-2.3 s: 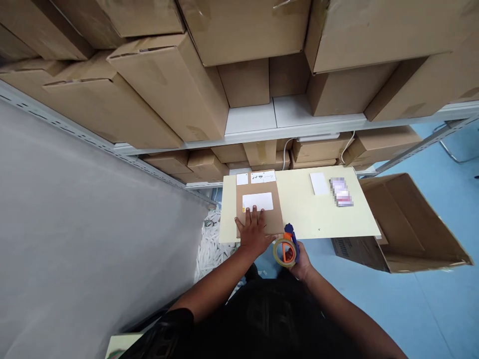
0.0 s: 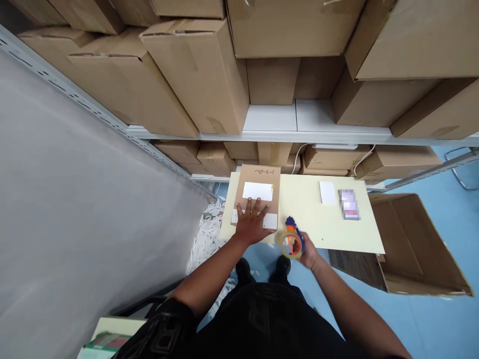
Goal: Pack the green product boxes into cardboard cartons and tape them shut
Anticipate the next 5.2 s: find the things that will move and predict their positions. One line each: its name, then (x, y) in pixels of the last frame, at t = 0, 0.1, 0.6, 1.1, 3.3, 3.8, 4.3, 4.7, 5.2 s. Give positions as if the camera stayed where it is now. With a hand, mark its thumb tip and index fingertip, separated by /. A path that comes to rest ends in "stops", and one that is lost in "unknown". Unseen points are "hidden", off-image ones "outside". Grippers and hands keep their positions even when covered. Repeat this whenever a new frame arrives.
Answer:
small labelled cardboard carton: (257, 197) (258, 196) (246, 206) (249, 207) (253, 207) (252, 208) (254, 208) (253, 209) (250, 203)
orange and blue tape dispenser: (291, 239) (282, 253) (289, 218) (296, 251) hidden hidden (298, 241) (304, 256) (310, 249)
left hand: (274, 231)/(268, 205) (281, 227)/(271, 202) (264, 240)/(271, 216) (270, 239)/(274, 213) (273, 239)/(275, 213) (274, 240)/(276, 214) (273, 239)/(275, 214) (272, 239)/(274, 213) (273, 229)/(273, 205)
right hand: (294, 230)/(287, 234) (290, 242)/(282, 244) (294, 211)/(289, 216) (295, 238)/(295, 247) unknown

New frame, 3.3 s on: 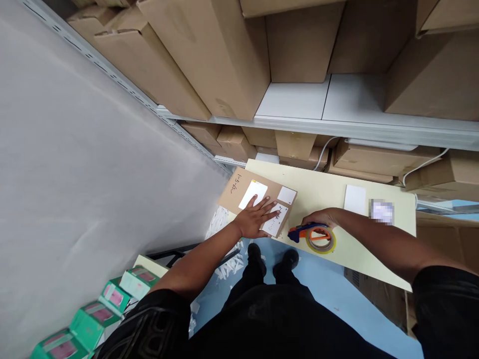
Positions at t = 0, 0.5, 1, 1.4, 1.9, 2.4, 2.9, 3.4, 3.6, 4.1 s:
small labelled cardboard carton: (257, 201) (256, 201) (258, 202) (257, 203) (255, 196) (254, 197) (250, 198) stops
orange and blue tape dispenser: hidden hidden (302, 246) (305, 262) (313, 258) (322, 254) (324, 236) (331, 179) (327, 122) (317, 98)
left hand: (271, 238)/(279, 213) (271, 239)/(279, 214) (270, 238)/(279, 213) (270, 237)/(278, 213) (273, 228)/(278, 203) stops

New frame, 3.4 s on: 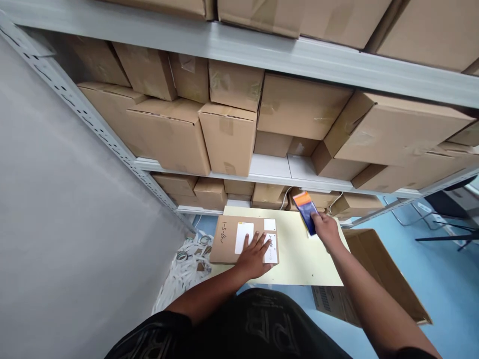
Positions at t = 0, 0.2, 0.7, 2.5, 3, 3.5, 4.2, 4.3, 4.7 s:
small labelled cardboard carton: (244, 240) (244, 240) (246, 238) (264, 238) (267, 230) (269, 227) stops
orange and blue tape dispenser: (306, 211) (295, 178) (286, 164) stops
right hand: (311, 212)/(312, 221) (295, 183)/(302, 187) (292, 180)/(294, 170) (292, 238)/(291, 239) (295, 235)/(290, 238) (309, 261)/(309, 267) (320, 264)/(317, 270) stops

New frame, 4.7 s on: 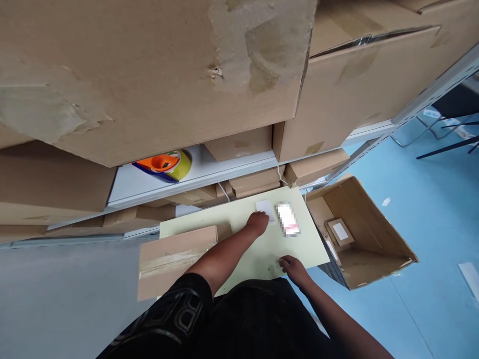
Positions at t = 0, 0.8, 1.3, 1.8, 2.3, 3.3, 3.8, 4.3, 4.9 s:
white shipping label: (265, 210) (266, 217) (266, 217) (265, 216) (265, 217) (260, 275) (235, 278) (151, 302) outside
left hand: (264, 222)/(266, 223) (261, 207)/(262, 205) (256, 208)/(259, 208) (260, 226)/(263, 228) (264, 237)/(263, 242) (253, 272)/(257, 274) (214, 279)/(212, 284) (113, 340)/(132, 330) outside
right hand: (280, 260)/(278, 263) (280, 259)/(278, 263) (278, 259)/(276, 263) (284, 240)/(281, 237) (282, 234)/(272, 224) (291, 220)/(287, 214) (257, 269)/(251, 269) (140, 322)/(159, 296) outside

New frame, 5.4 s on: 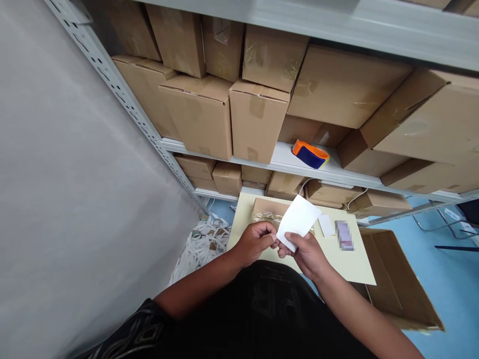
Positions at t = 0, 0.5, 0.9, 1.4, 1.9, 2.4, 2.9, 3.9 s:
white shipping label: (298, 221) (323, 267) (324, 269) (295, 266) (273, 248) (267, 232) (294, 217) (282, 225)
left hand: (278, 238)/(275, 241) (282, 239)/(283, 245) (284, 247)/(283, 249) (276, 233)/(275, 235) (275, 236)/(274, 240) (243, 246)/(242, 249) (187, 257)/(187, 258) (270, 223)/(267, 231)
right hand: (284, 233)/(280, 235) (306, 248)/(298, 241) (310, 255)/(297, 247) (295, 248)/(280, 236) (276, 240)/(273, 236) (283, 225)/(280, 230) (301, 225)/(300, 226) (298, 225)/(294, 222)

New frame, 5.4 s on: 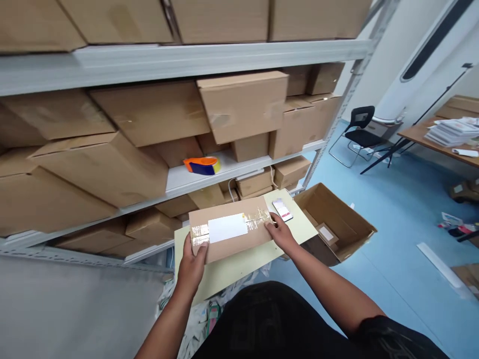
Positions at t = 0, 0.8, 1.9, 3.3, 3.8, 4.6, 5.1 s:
small labelled cardboard carton: (231, 228) (349, 197) (329, 208) hidden hidden hidden hidden
white shipping label: (228, 227) (345, 192) hidden hidden hidden hidden hidden
right hand: (267, 222)/(266, 214) (384, 211)/(380, 210) (348, 237)/(345, 241) (209, 341)/(214, 332) outside outside unknown

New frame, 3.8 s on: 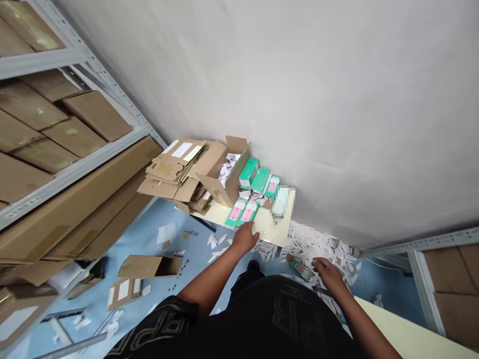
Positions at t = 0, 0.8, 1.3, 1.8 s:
green product box with open flap: (248, 213) (250, 209) (252, 209) (303, 236)
left hand: (258, 232)/(255, 222) (248, 222)/(248, 209) (247, 203)/(250, 204) (303, 231)/(310, 221)
right hand: (314, 260)/(311, 261) (280, 233)/(280, 236) (261, 221)/(259, 201) (300, 252)/(312, 240)

